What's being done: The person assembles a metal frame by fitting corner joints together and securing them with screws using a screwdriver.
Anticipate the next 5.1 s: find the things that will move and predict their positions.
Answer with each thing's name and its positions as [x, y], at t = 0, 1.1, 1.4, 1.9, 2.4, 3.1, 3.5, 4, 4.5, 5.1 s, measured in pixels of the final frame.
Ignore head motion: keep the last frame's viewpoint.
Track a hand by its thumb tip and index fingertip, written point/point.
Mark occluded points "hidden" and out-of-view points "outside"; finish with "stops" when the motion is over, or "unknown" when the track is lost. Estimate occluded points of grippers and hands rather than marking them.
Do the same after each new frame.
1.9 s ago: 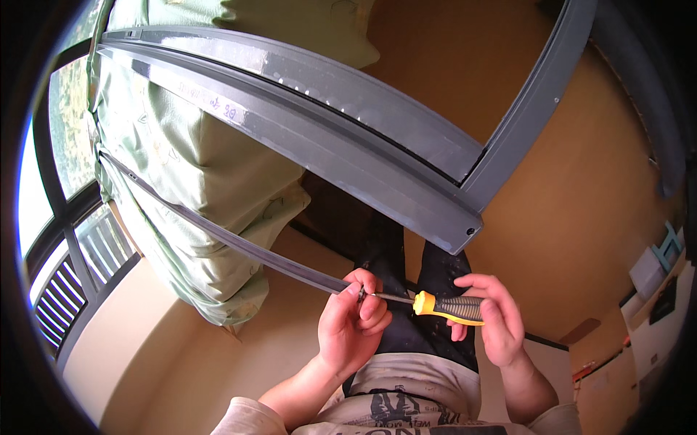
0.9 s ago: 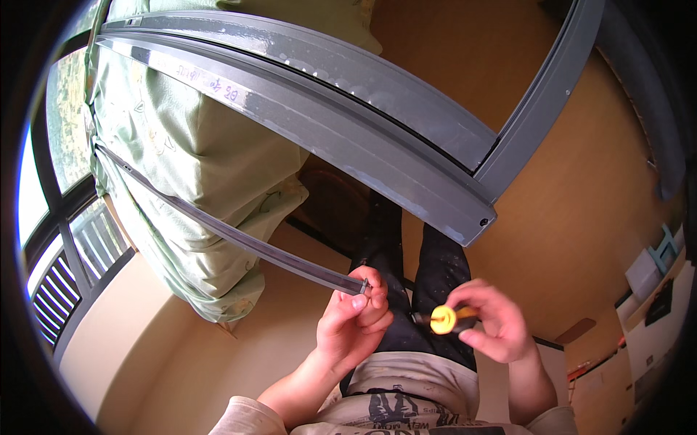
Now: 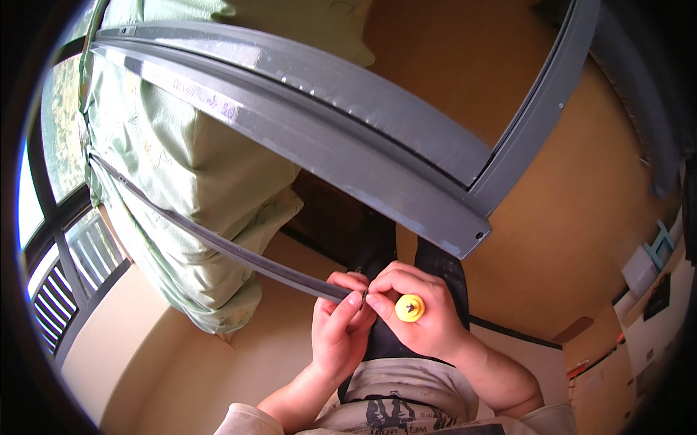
yellow and black screwdriver: [409, 308] [467, 352] [537, 403] hidden hidden hidden hidden outside hidden hidden
long thin gray metal bar: [209, 237] [161, 198] [161, 198] [161, 198] [161, 198] [161, 198] [161, 198] [131, 201] [95, 240] [49, 257]
left hand: [355, 296]/[359, 290] [370, 329]/[384, 337] [436, 377]/[445, 368] unknown
right hand: [372, 298]/[380, 297] [436, 342]/[444, 342] [511, 393]/[513, 393] unknown

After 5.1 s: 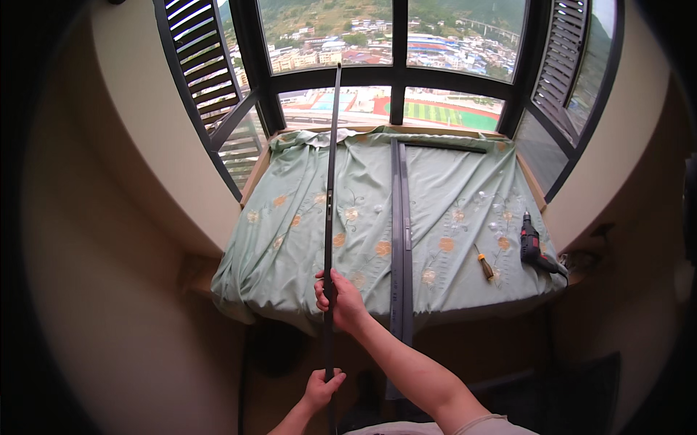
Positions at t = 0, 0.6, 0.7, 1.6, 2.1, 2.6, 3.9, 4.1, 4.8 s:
long thin gray metal bar: [329, 234] [432, 287] [480, 317] [444, 403] [447, 256] [456, 238] [443, 232] [447, 232] [444, 255]
three-sided gray metal frame: [402, 250] [402, 250] [402, 250] [402, 250] [402, 250] [396, 243] [311, 226] [300, 228] [308, 232]
left hand: [343, 375]/[333, 388] outside outside [393, 396]/[391, 385] [399, 265]/[387, 260] [395, 251]/[382, 251] [306, 235]/[296, 239] [294, 238]/[284, 243] [382, 381]/[375, 388]
right hand: [333, 270]/[318, 276] [425, 363]/[421, 348] [472, 378]/[471, 368] [480, 423]/[483, 414] [477, 359]/[477, 361] [477, 344]/[477, 348] [444, 332]/[445, 337] [450, 327]/[449, 331] [447, 265]/[452, 258]

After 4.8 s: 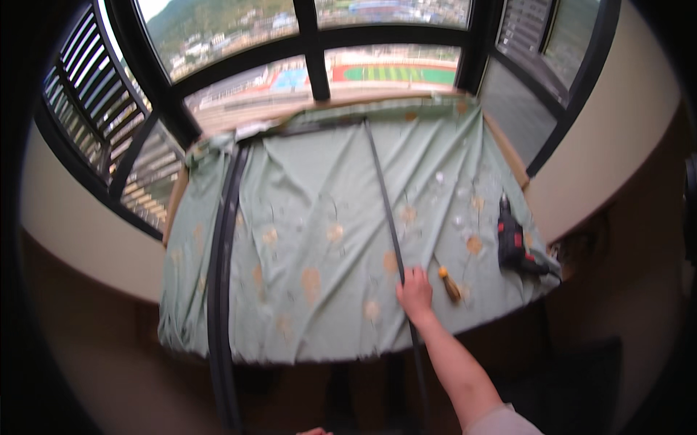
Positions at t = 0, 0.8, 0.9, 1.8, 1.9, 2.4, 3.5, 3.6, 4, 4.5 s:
long thin gray metal bar: [400, 264] [422, 305] [423, 316] [370, 359] [372, 360] [382, 362] [403, 344] [407, 346] [402, 267] [402, 267]
three-sided gray metal frame: [220, 277] [232, 333] [235, 337] [257, 341] [256, 342] [257, 348] [261, 348] [262, 351] [228, 264] [228, 264]
left hand: [331, 434]/outside outside outside/[394, 433] outside outside outside [398, 434]/[399, 431] outside/[399, 432] outside outside
right hand: [401, 284]/[406, 274] [426, 426]/[420, 422] [424, 429]/[418, 424] outside/[406, 433] outside/[405, 433] outside/[407, 433] [416, 433]/[410, 426] outside/[411, 427] [430, 432]/[429, 429] outside

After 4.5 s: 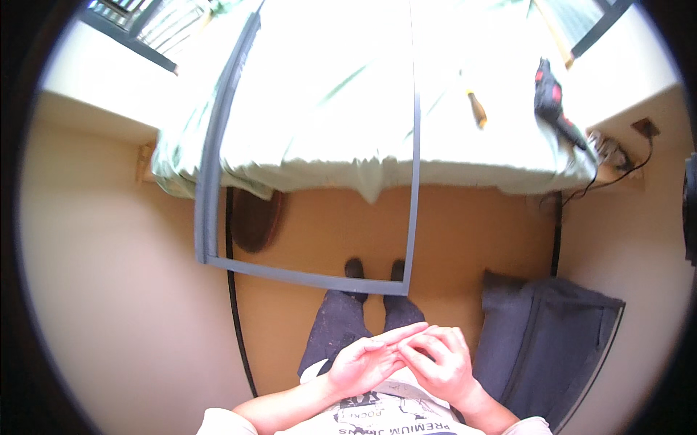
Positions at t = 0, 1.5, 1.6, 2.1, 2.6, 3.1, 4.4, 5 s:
yellow and black screwdriver: [475, 103] [467, 81] [473, 89] [474, 147] [387, 340] outside [359, 377] [376, 321]
small metal screw: hidden hidden hidden hidden hidden outside [367, 343] [378, 293]
left hand: [382, 342]/[421, 330] [362, 74]/[372, 67] [363, 72]/[375, 64] [352, 49]/[365, 40] [304, 169]/[323, 139] outside [366, 343]/[371, 333] [377, 295]/[383, 284]
right hand: [407, 360]/[406, 351] [466, 98]/[477, 85] [473, 113]/[486, 98] [467, 172]/[478, 163] [383, 368]/[394, 344] outside [347, 392]/[370, 385] [374, 333]/[391, 324]

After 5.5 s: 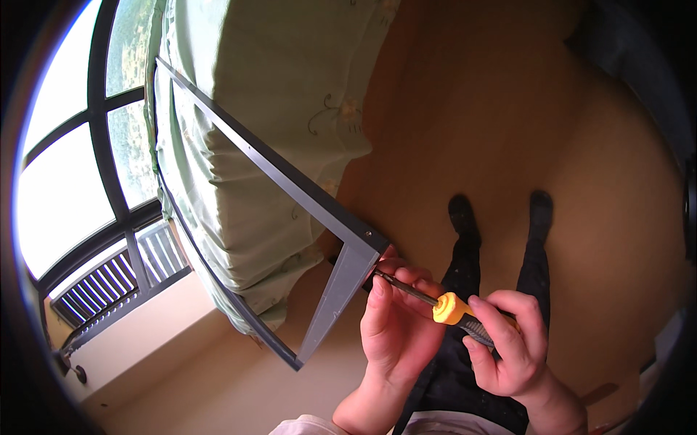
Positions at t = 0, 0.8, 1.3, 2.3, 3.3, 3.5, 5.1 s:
three-sided gray metal frame: [209, 275] [209, 275] [208, 277] [194, 276] stops
small metal screw: [376, 271] [376, 271] [383, 267] [387, 267] [389, 262] [387, 262] [382, 253]
left hand: [364, 280]/[381, 247] [384, 322]/[396, 306] [376, 279]/[338, 242] [449, 365]/[440, 324] [458, 334]/[455, 270] [460, 330]/[458, 282] [461, 326]/[452, 274]
right hand: [471, 335]/[476, 299] [467, 357]/[479, 312] [471, 358]/[490, 316] [503, 318]/[490, 318] [495, 330]/[483, 314] [473, 349]/[492, 307] [502, 348]/[480, 316]

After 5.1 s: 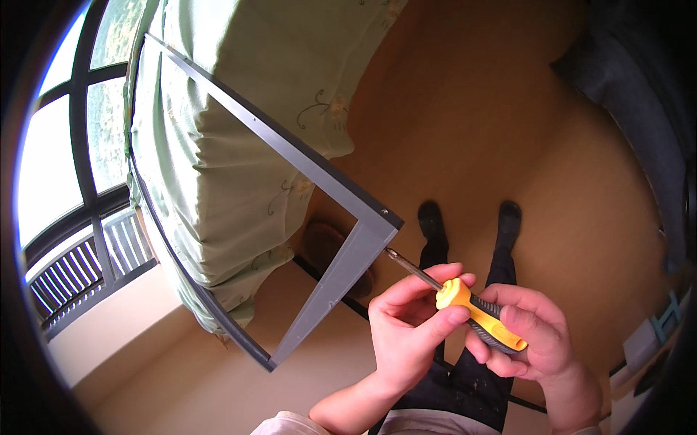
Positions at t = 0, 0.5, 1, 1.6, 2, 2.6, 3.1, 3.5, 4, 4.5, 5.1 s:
yellow and black screwdriver: [460, 299] [461, 298] [463, 297] [458, 293] [467, 297] [470, 293] [532, 391] [537, 402] outside outside outside
long thin gray metal bar: [240, 109] [240, 109] [240, 109] [230, 104] [235, 102] [212, 98] [185, 61] [181, 50] [195, 52] stops
three-sided gray metal frame: [183, 270] [183, 270] [183, 270] [176, 274] [176, 271] [171, 270] [157, 247] [167, 234] [194, 238] stops
left hand: [462, 319]/[452, 271] [463, 316]/[451, 271] [463, 310]/[452, 269] [372, 255]/[348, 216] [386, 254]/[363, 218] [387, 251]/[364, 219] [430, 248]/[404, 235] [377, 224]/[362, 213] [176, 114]/[177, 113] [177, 118]/[176, 121] [278, 347]/[290, 349]
right hand: [507, 335]/[479, 309] [477, 335]/[490, 301] [481, 332]/[478, 297] [465, 315]/[481, 284] [460, 343]/[465, 296] [485, 304]/[465, 299] [538, 381]/[539, 371] [550, 378]/[562, 346] outside outside [346, 52]/[354, 46]

